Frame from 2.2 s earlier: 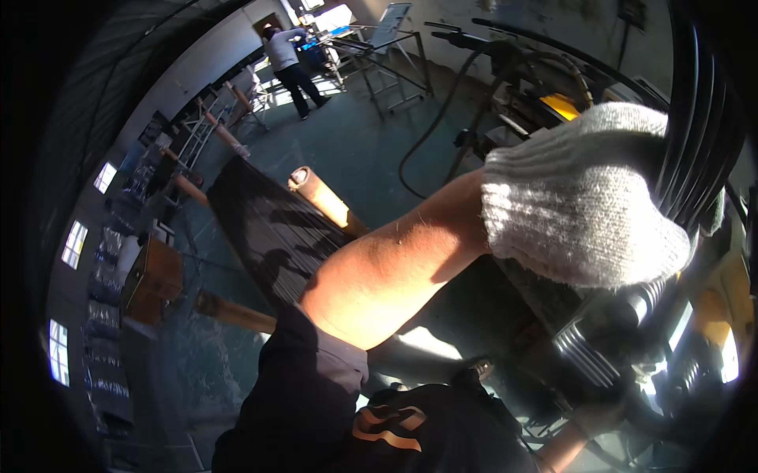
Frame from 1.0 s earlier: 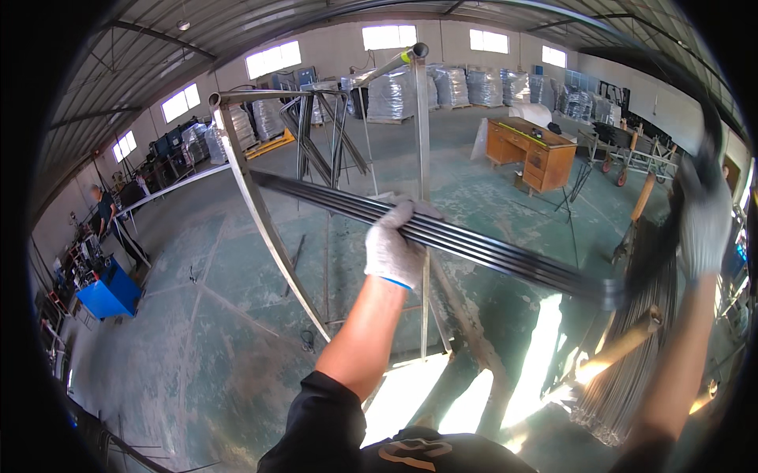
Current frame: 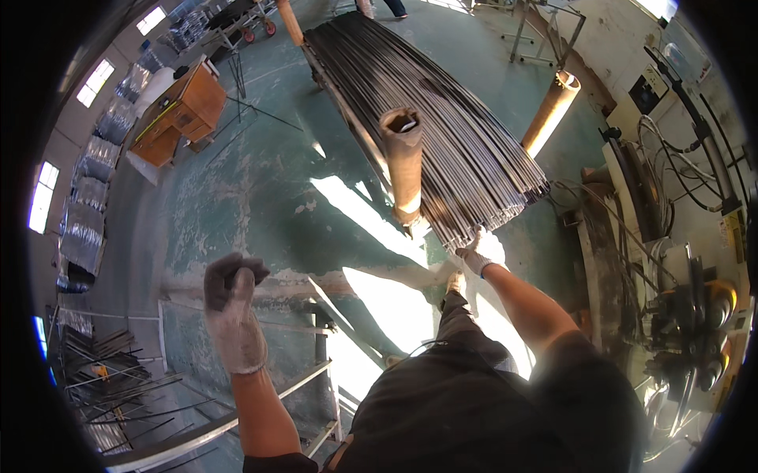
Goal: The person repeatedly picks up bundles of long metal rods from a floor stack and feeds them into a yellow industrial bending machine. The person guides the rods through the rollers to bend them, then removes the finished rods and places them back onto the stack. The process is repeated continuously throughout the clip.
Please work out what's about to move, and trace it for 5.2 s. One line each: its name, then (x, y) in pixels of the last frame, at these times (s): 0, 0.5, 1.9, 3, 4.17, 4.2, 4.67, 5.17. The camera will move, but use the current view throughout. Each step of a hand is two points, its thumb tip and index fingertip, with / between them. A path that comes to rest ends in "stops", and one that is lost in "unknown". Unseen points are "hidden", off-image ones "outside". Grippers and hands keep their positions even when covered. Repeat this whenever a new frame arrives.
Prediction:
bundle of dark metal rods: hidden hidden (489, 186) (670, 264) (685, 314) (684, 312) (689, 302) (687, 302)
left hand: (242, 269)/(242, 256) (396, 125)/(398, 118) (472, 176)/(471, 176) (675, 167)/(677, 165) (680, 199)/(677, 205) (679, 199)/(676, 204) (679, 193)/(677, 201) (673, 191)/(672, 197)
right hand: (458, 253)/(479, 226) (449, 207)/(477, 189) (555, 270)/(561, 277) (653, 372)/(656, 366) (685, 370)/(680, 366) (683, 370)/(677, 366) (688, 370)/(687, 361) (672, 374)/(678, 374)

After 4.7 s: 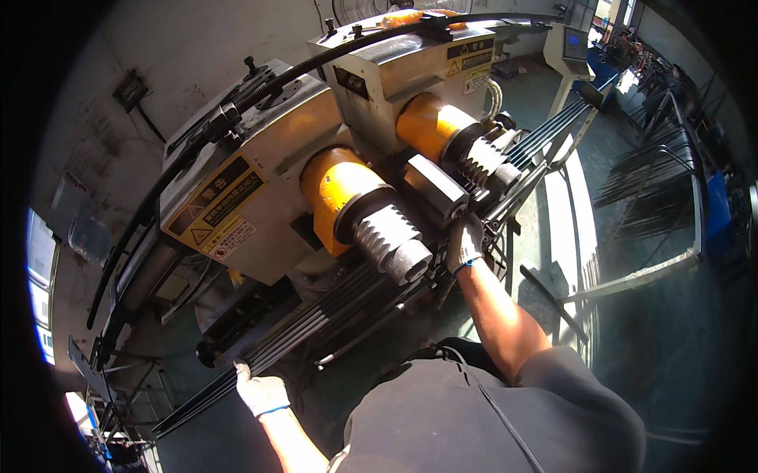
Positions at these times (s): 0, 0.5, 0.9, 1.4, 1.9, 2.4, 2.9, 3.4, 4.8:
bundle of dark metal rods: (373, 279) (375, 284) (379, 279) (323, 318) (303, 332) (390, 280) (401, 311) (382, 284) (428, 235)
left hand: (239, 358)/(249, 350) (244, 367)/(253, 368) (262, 353)/(278, 383) (186, 413)/(184, 404) (172, 424)/(169, 417) (180, 442)/(182, 427) (275, 379)/(280, 364) (262, 370)/(270, 355) (111, 299)/(104, 279)
right hand: (461, 202)/(448, 211) (478, 241)/(473, 222) (479, 256)/(473, 238) (481, 302)/(479, 309) (469, 328)/(471, 336) (442, 322)/(445, 330) (478, 294)/(475, 297) (460, 277)/(460, 274) (449, 194)/(440, 195)

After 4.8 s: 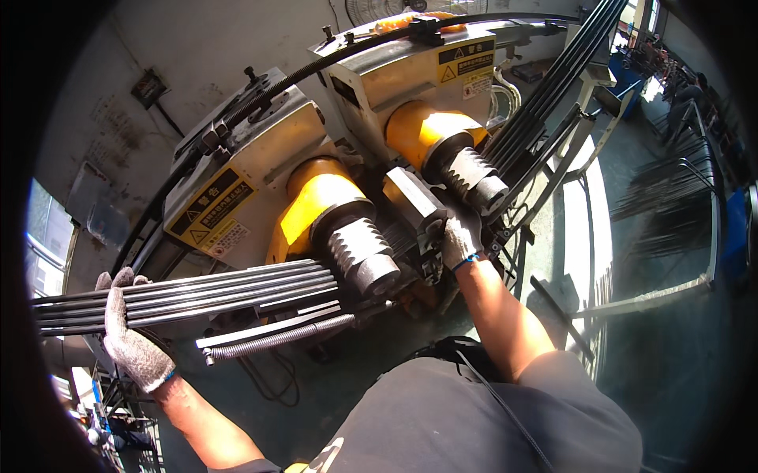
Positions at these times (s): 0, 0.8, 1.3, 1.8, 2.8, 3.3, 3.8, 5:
bundle of dark metal rods: (403, 246) (411, 249) (408, 247) (409, 246) (411, 252) (407, 245) (407, 245) outside
left hand: (115, 286)/(112, 268) (209, 110)/(222, 91) (206, 113)/(218, 99) (214, 112)/(221, 97) (189, 170)/(214, 156) (177, 179)/(200, 167) (190, 169)/(200, 155) unknown
right hand: (441, 203)/(432, 203) (441, 190)/(438, 179) (438, 197)/(435, 182) (443, 191)/(436, 184) (442, 214)/(430, 210) (439, 215)/(428, 221) (437, 221)/(428, 219) outside

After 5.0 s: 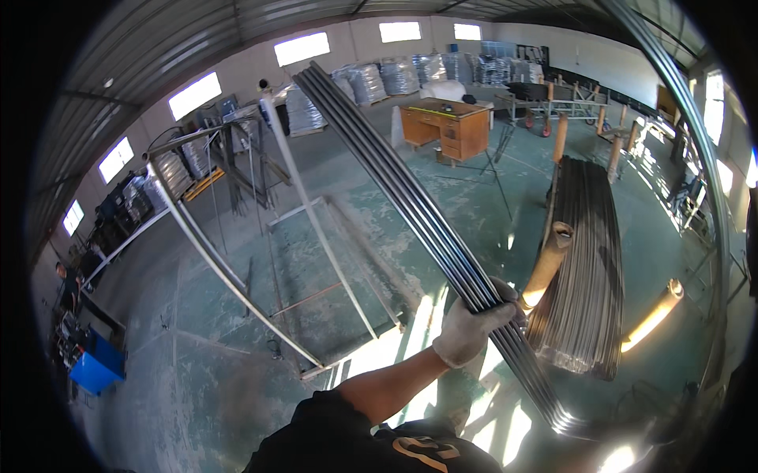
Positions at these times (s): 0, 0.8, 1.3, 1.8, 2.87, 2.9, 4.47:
bundle of dark metal rods: (574, 426) (243, 151) hidden hidden hidden hidden hidden
bundle of dark metal rods: hidden hidden hidden hidden (589, 294) (591, 292) (633, 458)
left hand: (512, 309)/(514, 295) (215, 192)/(221, 183) (338, 248)/(345, 249) (554, 220)/(555, 217) (564, 235)/(565, 232) (566, 236)/(568, 232) (697, 351)/(698, 355)
right hand: (653, 395)/(648, 392) (227, 112)/(247, 106) (448, 311)/(463, 303) (573, 347)/(599, 350) (578, 333)/(582, 343) (581, 330)/(583, 342) outside

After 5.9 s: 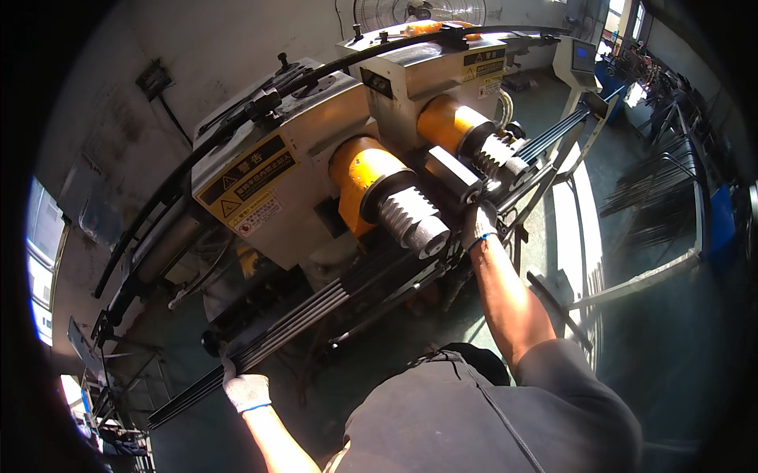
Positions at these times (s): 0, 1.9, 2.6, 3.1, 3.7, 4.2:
bundle of dark metal rods: (397, 258) (326, 306) (367, 291) (421, 299) (398, 270) (430, 217)
left hand: (224, 353)/(233, 342) (175, 405)/(174, 399) (168, 418)/(172, 403) (271, 392)/(279, 378) (271, 354)/(279, 340) (250, 361)/(258, 365)
right hand: (475, 188)/(463, 195) (474, 308)/(474, 315) (446, 318)/(446, 327) (478, 299)/(481, 302) (475, 275)/(474, 276) (474, 200)/(459, 206)

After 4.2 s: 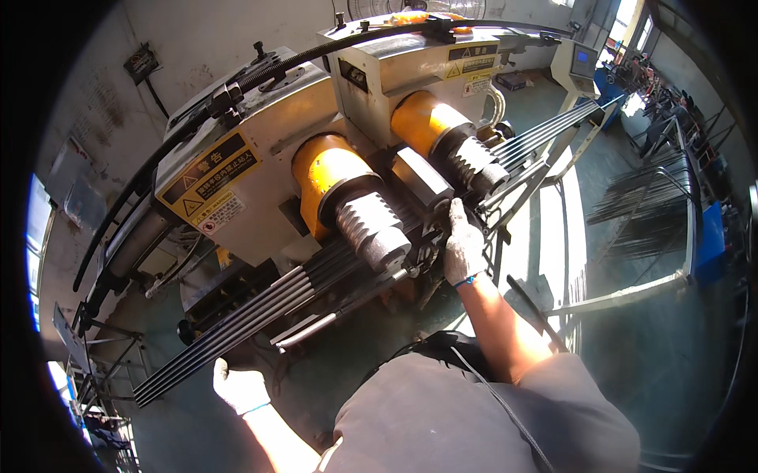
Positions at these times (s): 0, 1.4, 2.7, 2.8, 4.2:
bundle of dark metal rods: (403, 221) (420, 225) (415, 232) (419, 230) (421, 224)
left hand: (216, 357)/(224, 361) (195, 87)/(199, 71) (260, 75)/(248, 56) (271, 63)/(262, 50) (227, 83)/(229, 80)
right hand: (452, 206)/(436, 210) (436, 203)/(439, 172) (433, 197)/(430, 179) (439, 192)/(432, 179) (435, 208)/(428, 199)

